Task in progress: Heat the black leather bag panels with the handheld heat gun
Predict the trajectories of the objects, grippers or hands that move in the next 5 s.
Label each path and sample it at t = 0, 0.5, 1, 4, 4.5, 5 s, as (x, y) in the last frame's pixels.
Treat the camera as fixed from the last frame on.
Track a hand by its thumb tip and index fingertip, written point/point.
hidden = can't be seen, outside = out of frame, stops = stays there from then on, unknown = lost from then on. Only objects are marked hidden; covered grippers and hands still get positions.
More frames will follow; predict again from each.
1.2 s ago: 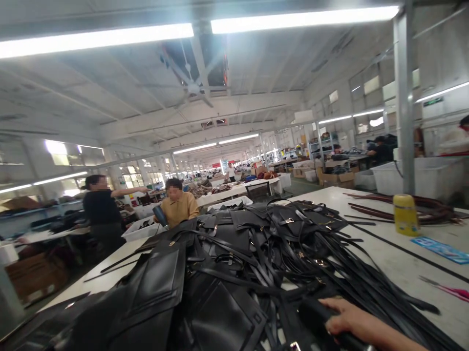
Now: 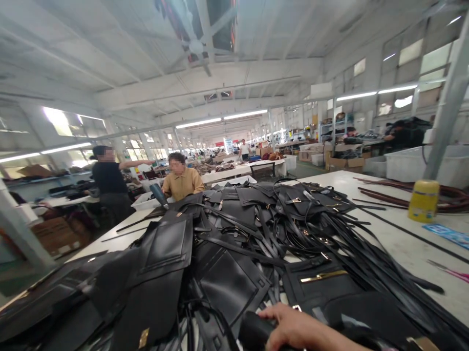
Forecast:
black handheld heat gun: (262, 333) (276, 327) (290, 320) hidden outside outside

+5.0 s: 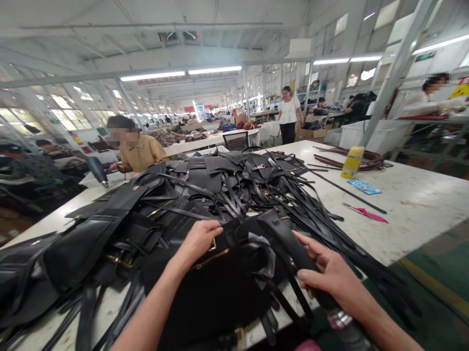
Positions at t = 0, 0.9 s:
black handheld heat gun: (308, 273) (308, 337)
black leather bag panel with gold zipper: (214, 287) (231, 286)
left hand: (222, 230)/(215, 238) (257, 315)/(264, 312)
right hand: (298, 273)/(291, 234) outside/(294, 315)

